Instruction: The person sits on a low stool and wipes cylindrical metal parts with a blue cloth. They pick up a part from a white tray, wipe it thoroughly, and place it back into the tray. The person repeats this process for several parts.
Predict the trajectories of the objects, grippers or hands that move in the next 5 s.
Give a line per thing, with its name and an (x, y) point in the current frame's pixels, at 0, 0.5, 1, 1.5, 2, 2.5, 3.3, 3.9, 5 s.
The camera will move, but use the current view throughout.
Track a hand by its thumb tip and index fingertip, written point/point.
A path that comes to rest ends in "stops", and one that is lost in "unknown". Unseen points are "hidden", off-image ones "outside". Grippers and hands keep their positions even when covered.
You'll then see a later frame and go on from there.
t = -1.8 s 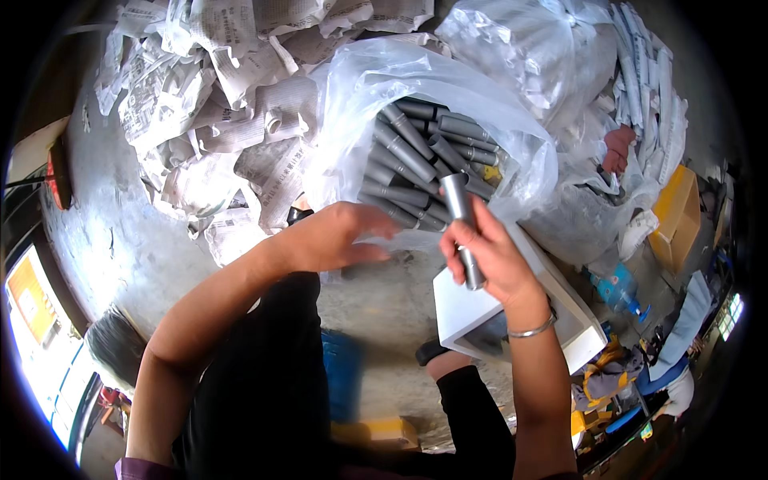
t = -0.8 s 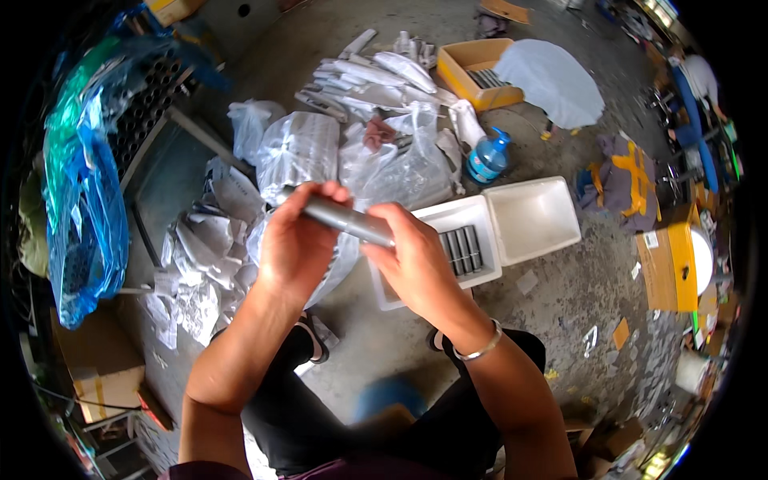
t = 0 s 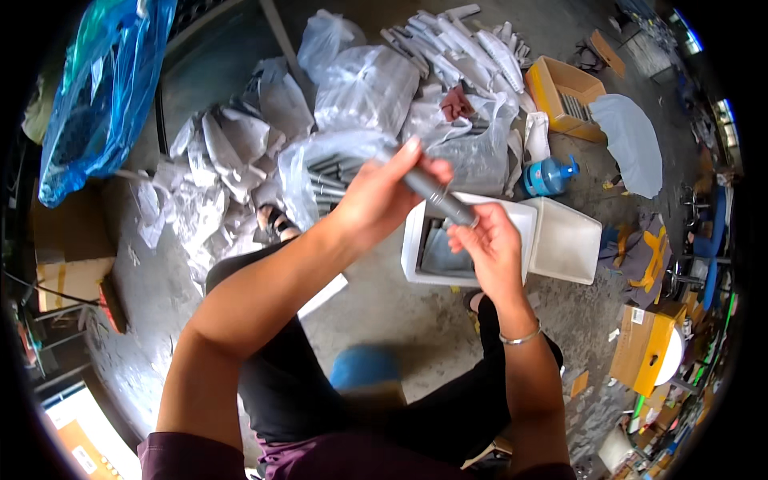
silver metal cylinder: (426, 186) (456, 191) (438, 192) (445, 199) (427, 218) (451, 196) (456, 158) (409, 127) (432, 159)
light blue cloth: (444, 253) (444, 253) (444, 253) (444, 253) (444, 253) (444, 253) (446, 254) (448, 254) (511, 175)
left hand: (413, 153)/(431, 167) (445, 145)/(453, 158) (426, 119)/(439, 144) (463, 147)/(467, 153) (463, 168)/(465, 176) (482, 223)/(492, 178) (472, 200)/(474, 163) (431, 148)/(433, 144) (462, 164)/(460, 168)
right hand: (455, 235)/(462, 219) (470, 234)/(488, 218) (456, 233)/(455, 238) (434, 236)/(450, 228) (400, 250)/(405, 256) (424, 240)/(428, 224) (463, 224)/(446, 223) (461, 265)/(465, 249) (513, 201)/(515, 171)

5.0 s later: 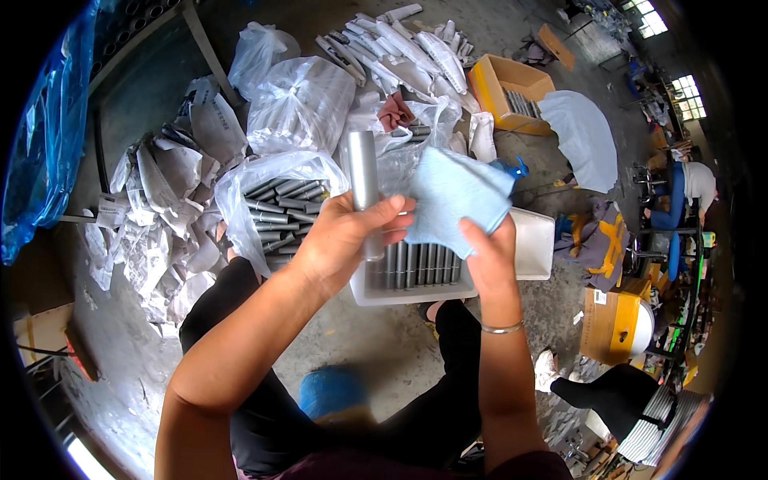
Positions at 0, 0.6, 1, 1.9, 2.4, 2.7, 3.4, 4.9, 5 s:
silver metal cylinder: (366, 194) (349, 181) (358, 191) (349, 178) (364, 182) (358, 177) (362, 182) (332, 194) (341, 190)
light blue cloth: (457, 202) (424, 217) (429, 211) (449, 223) (419, 249) (440, 250) (443, 231) (541, 150) (524, 153)
left hand: (400, 200)/(399, 200) (388, 206)/(384, 199) (399, 209)/(393, 203) (387, 203)/(376, 199) (393, 207)/(413, 199) (392, 194)/(392, 197) (399, 206)/(389, 200) (370, 205)/(364, 200) (378, 204)/(373, 201)
right hand: (461, 228)/(462, 192) (416, 275)/(445, 232) (422, 246)/(439, 202) (523, 210)/(495, 193) (464, 241)/(466, 204) (475, 228)/(476, 234) (509, 216)/(465, 204) (541, 172)/(541, 158) (534, 166)/(530, 153)

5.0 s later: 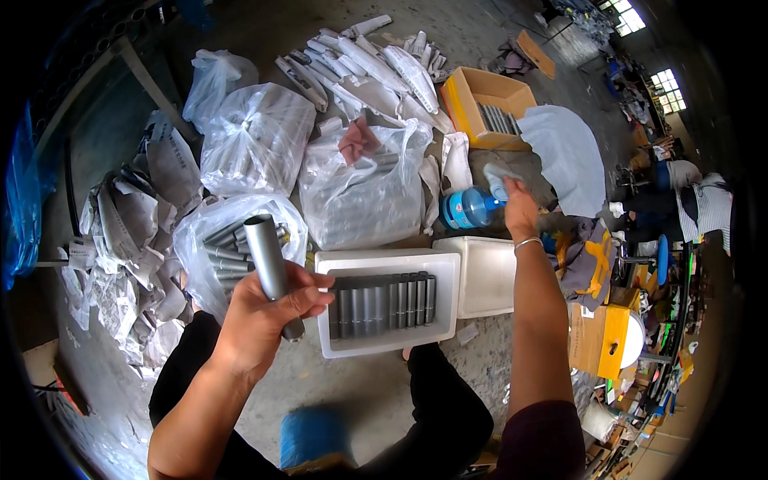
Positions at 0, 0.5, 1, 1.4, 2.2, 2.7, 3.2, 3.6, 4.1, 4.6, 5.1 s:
silver metal cylinder: (272, 275) (319, 282) (319, 283) (327, 294) (335, 297) (329, 295) (327, 293) (330, 296) stops
light blue cloth: (500, 181) (491, 190) (484, 193) (483, 197) (483, 198) (483, 199) (485, 199) (509, 213) (487, 212) stops
blue pump bottle: (469, 208) (473, 215) (460, 224) (462, 223) (474, 222) (463, 221) stops
left hand: (315, 291)/(311, 283) (356, 305)/(349, 294) (356, 307)/(348, 297) (362, 316)/(355, 306) (366, 315)/(357, 309) (364, 318)/(355, 310) (363, 317)/(354, 311) (367, 320)/(358, 314) (369, 322)/(360, 316) (364, 320)/(358, 312) (363, 325)/(356, 316)
right hand: (513, 194)/(508, 179) (496, 207)/(500, 186) (485, 202)/(490, 196) (485, 204)/(491, 203) (486, 209)/(492, 212) (487, 208)/(493, 212) (491, 203)/(498, 205) (517, 206)/(521, 205) (492, 215)/(491, 198) (489, 216)/(492, 201) (492, 214)/(498, 204)

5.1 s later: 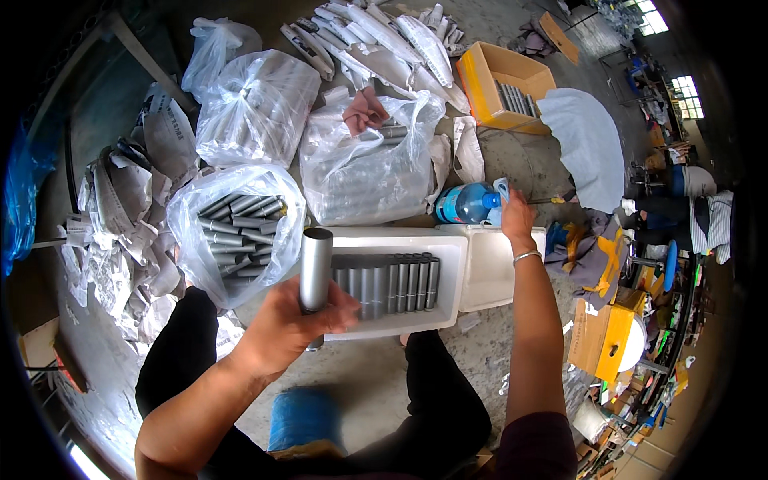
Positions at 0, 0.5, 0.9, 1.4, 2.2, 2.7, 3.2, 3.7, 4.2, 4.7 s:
silver metal cylinder: (316, 286) (317, 286) (323, 290) (330, 293) (316, 289) (324, 293) (332, 291) (326, 296) (315, 296) (316, 305)
light blue cloth: (499, 198) (522, 198) (499, 188) (494, 178) (521, 185) (494, 171) (491, 179) (520, 192) (494, 190) (514, 169)
right hand: (503, 198)/(510, 187) (538, 191)/(529, 191) (508, 204)/(509, 186) (504, 194)/(498, 178) (536, 179)/(529, 179) (503, 175)/(506, 167) (503, 185)/(509, 176) (526, 187)/(527, 178) (503, 185)/(503, 183) (522, 170)/(522, 159)

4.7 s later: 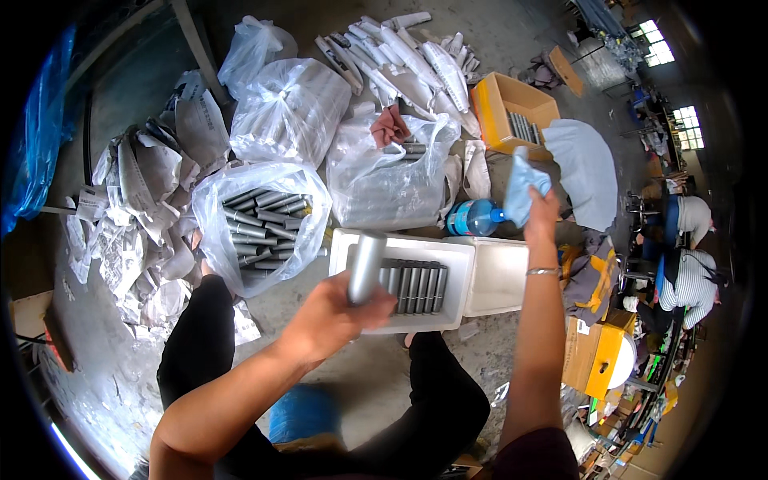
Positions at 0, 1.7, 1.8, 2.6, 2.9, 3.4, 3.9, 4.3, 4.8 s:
silver metal cylinder: (364, 281) (451, 324) (453, 324) (485, 286) (473, 272) (395, 324) (379, 289) (408, 263) (462, 328)
light blue cloth: (523, 187) (484, 310) (485, 309) (451, 313) (434, 316) (379, 375) (378, 354) (466, 304) (486, 308)
left hand: (394, 308)/(385, 298) (424, 351)/(418, 331) (424, 357)/(419, 337) (422, 337)/(427, 323) (395, 319)/(402, 311) (397, 312)/(424, 285) (392, 286)/(393, 258) (407, 314)/(398, 287) (431, 349)/(431, 353)
right hand: (530, 188)/(530, 179) (512, 288)/(488, 279) (514, 288)/(487, 283) (459, 292)/(446, 283) (434, 300)/(428, 286) (378, 367)/(362, 347) (359, 344)/(363, 335) (494, 296)/(467, 276) (539, 293)/(493, 277)

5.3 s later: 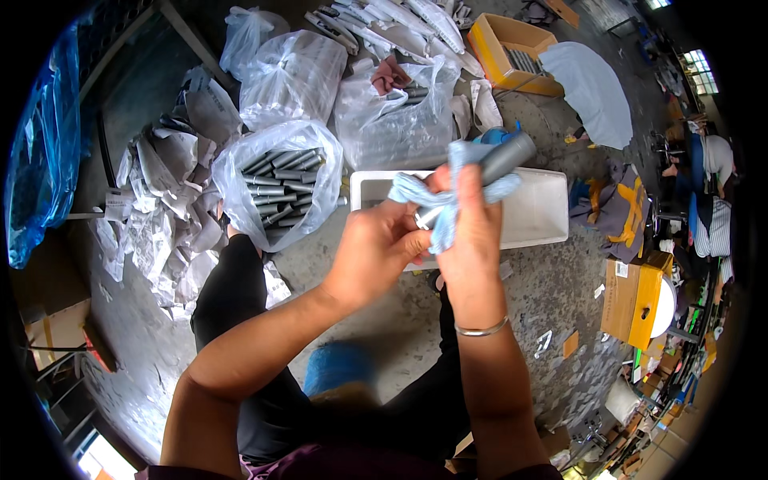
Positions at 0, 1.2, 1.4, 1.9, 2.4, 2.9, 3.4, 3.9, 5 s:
silver metal cylinder: (476, 180) (360, 188) (372, 181) (361, 157) (357, 156) (357, 150) (359, 158) (375, 167) (383, 150)
light blue cloth: (456, 192) (382, 249) (391, 246) (393, 250) (428, 215) (427, 213) (378, 243) (392, 257) (447, 224)
left hand: (435, 238)/(422, 234) (361, 149)/(351, 143) (360, 150)/(377, 146) (349, 141)/(365, 133) (339, 130)/(375, 121) (348, 137)/(368, 111) (353, 156)/(362, 125) (381, 189)/(399, 152) (397, 198)/(396, 167)
right hand: (456, 169)/(445, 175) (346, 245)/(362, 230) (353, 241)/(368, 230) (363, 253)/(375, 226) (462, 182)/(429, 173) (489, 182)/(436, 166) (404, 203)/(385, 178) (390, 223)/(379, 194) (465, 197)/(445, 188)

